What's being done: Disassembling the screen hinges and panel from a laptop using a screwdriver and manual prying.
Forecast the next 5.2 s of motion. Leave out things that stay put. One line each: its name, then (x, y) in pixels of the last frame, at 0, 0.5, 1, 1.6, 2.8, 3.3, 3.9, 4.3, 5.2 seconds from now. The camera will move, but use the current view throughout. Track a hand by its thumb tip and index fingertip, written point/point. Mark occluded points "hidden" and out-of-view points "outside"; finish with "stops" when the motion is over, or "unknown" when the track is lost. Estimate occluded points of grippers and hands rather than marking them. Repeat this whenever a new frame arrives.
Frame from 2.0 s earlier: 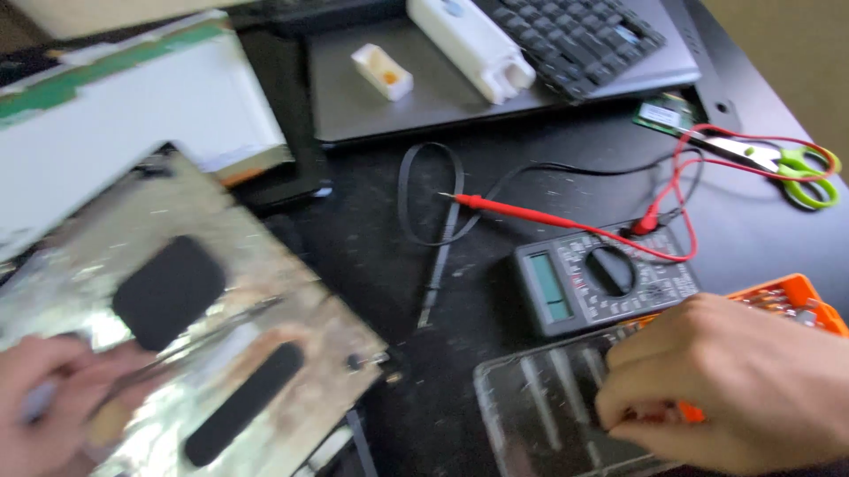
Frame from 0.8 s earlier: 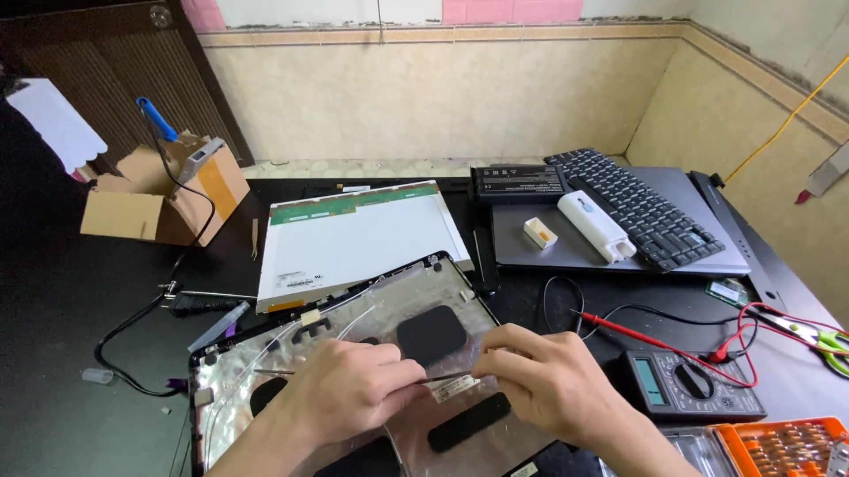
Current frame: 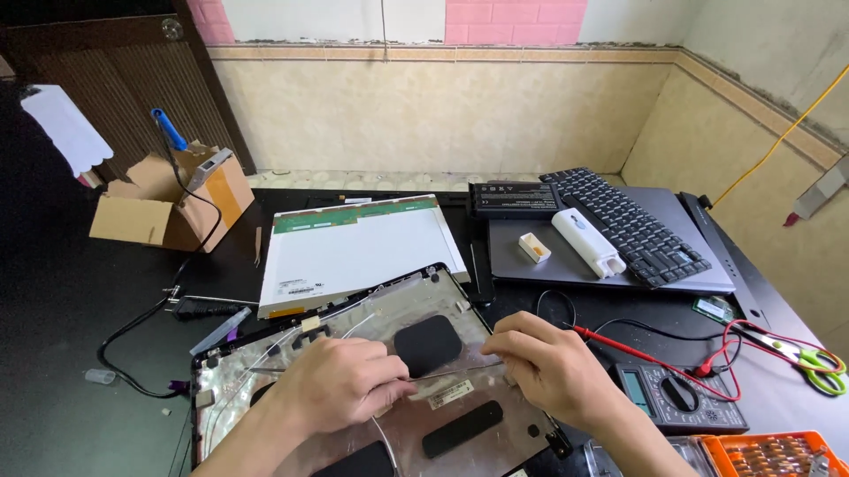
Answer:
LCD screen panel: (358, 252) (358, 252) (358, 252) (341, 231) (407, 288) (413, 306) (415, 302) (414, 302) (408, 298)
metal hinge bracket: (422, 378) (419, 377) (389, 390) (394, 393) (408, 402) (428, 395) (435, 392) (391, 399) (486, 362)
blue-handled screwdriver: (269, 371) (271, 369) (232, 339) (193, 308) (240, 339) (240, 394) (252, 398) (377, 427) (324, 380)
left hand: (411, 386)/(398, 384) (404, 384)/(393, 383) (294, 278)/(252, 300) (272, 251)/(249, 266) (348, 346)/(359, 346) (370, 388)/(376, 381) (425, 413)/(402, 393) (478, 404)/(476, 409) (431, 370)/(465, 360)
right hand: (515, 350)/(486, 351) (509, 345)/(486, 347) (506, 350)/(480, 348) (507, 355)/(473, 350) (530, 338)/(508, 338) (534, 314)/(517, 312) (528, 314)/(515, 310) (528, 314)/(513, 310) (560, 290)/(556, 286)

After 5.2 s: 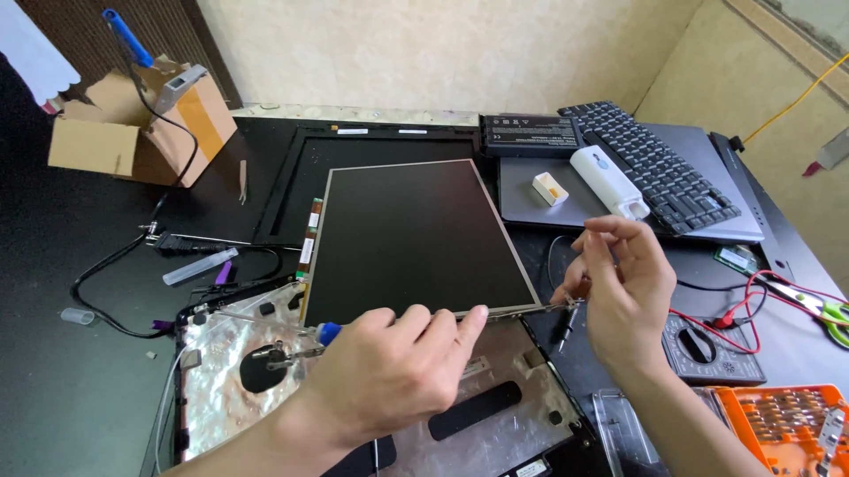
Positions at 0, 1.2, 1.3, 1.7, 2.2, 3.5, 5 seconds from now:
LCD screen panel: (411, 242) (410, 240) (411, 244) (522, 204) (486, 161) (439, 145) (447, 158)
metal hinge bracket: (501, 314) (476, 312) (482, 309) (552, 193) (503, 147) (468, 136) (479, 145)
blue-handled screwdriver: (320, 333) (293, 310) (283, 303) (220, 149) hidden hidden hidden
left hand: (442, 323)/(481, 313) (432, 324)/(452, 317) (438, 319)/(455, 315) (457, 205)/(501, 213) (448, 165)/(481, 147) (356, 119)/(402, 140) (396, 134)/(441, 151)
right hand: (591, 236)/(586, 231) (541, 260)/(542, 254) (549, 256)/(551, 251) (693, 204)/(744, 181) (634, 110)/(655, 105) (563, 134)/(532, 161) (591, 143)/(555, 181)

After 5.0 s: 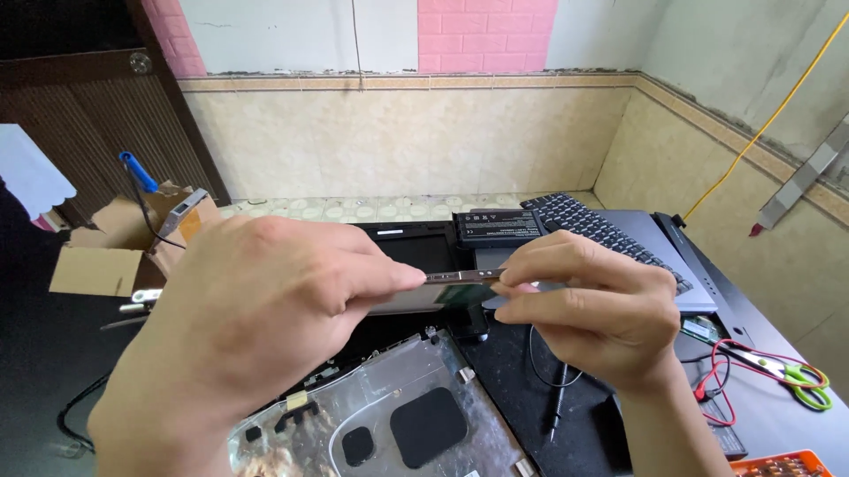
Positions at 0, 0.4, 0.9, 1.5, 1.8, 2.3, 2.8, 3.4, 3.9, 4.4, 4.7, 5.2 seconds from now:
LCD screen panel: (418, 298) (425, 293) (419, 288) (422, 288) (420, 288) (440, 292) (448, 299) (453, 311) (448, 307) (439, 307) stops
metal hinge bracket: (444, 277) (457, 272) (450, 268) (451, 267) (445, 269) (468, 276) (467, 284) (470, 303) (464, 297) (456, 295) stops
left hand: (375, 281)/(413, 288) (384, 275)/(413, 282) (388, 278)/(403, 272) (380, 269)/(412, 274) (375, 275)/(417, 270) (383, 276)/(413, 286) (391, 288)/(431, 291) (368, 314)/(434, 311) (375, 312)/(423, 310) (372, 307)/(417, 308) stops
right hand: (527, 283)/(504, 313) (584, 287)/(598, 292) (535, 299)/(550, 327) (512, 288)/(517, 313) (510, 287)/(510, 313) (557, 261)/(584, 257) (545, 279)/(558, 267) (552, 303)/(563, 253) (566, 294)/(550, 283) (538, 287)/(545, 284) (537, 292)/(538, 284) (522, 305)/(532, 294)

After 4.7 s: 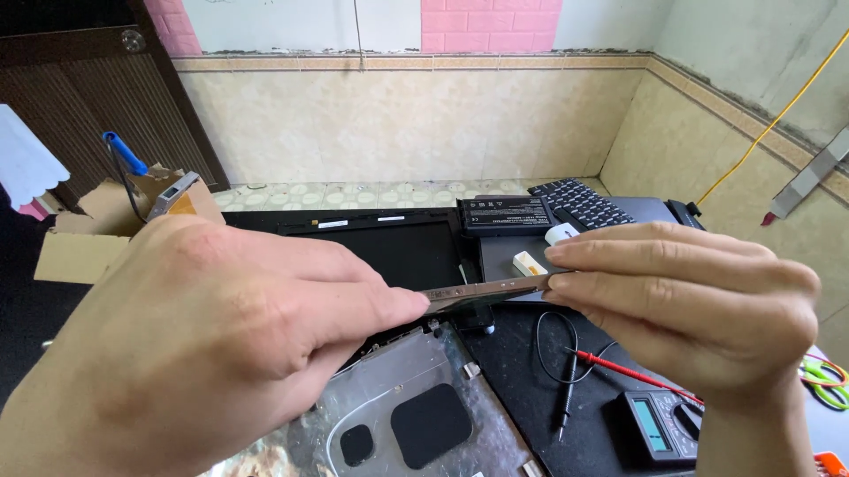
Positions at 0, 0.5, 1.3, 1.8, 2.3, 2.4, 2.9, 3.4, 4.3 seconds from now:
LCD screen panel: (444, 305) (443, 306) (443, 310) (441, 305) (438, 306) (439, 305) (437, 305) (435, 304) (408, 305)
metal hinge bracket: (462, 291) (462, 294) (461, 300) (459, 293) (457, 293) (457, 294) (456, 293) (457, 292) (442, 283)
left hand: (364, 301)/(414, 306) (366, 308)/(415, 307) (371, 308)/(415, 309) (371, 308)/(417, 308) (373, 304)/(415, 310) (373, 305)/(411, 310) (370, 307)/(413, 309) (371, 297)/(414, 306) (358, 281)/(394, 303)
right hand: (557, 289)/(558, 280) (538, 302)/(550, 290) (550, 312)/(557, 304) (548, 302)/(553, 291) (550, 296)/(552, 291) (557, 295)/(554, 291) (539, 299)/(566, 280) (530, 288)/(560, 271) (429, 366)/(447, 358)

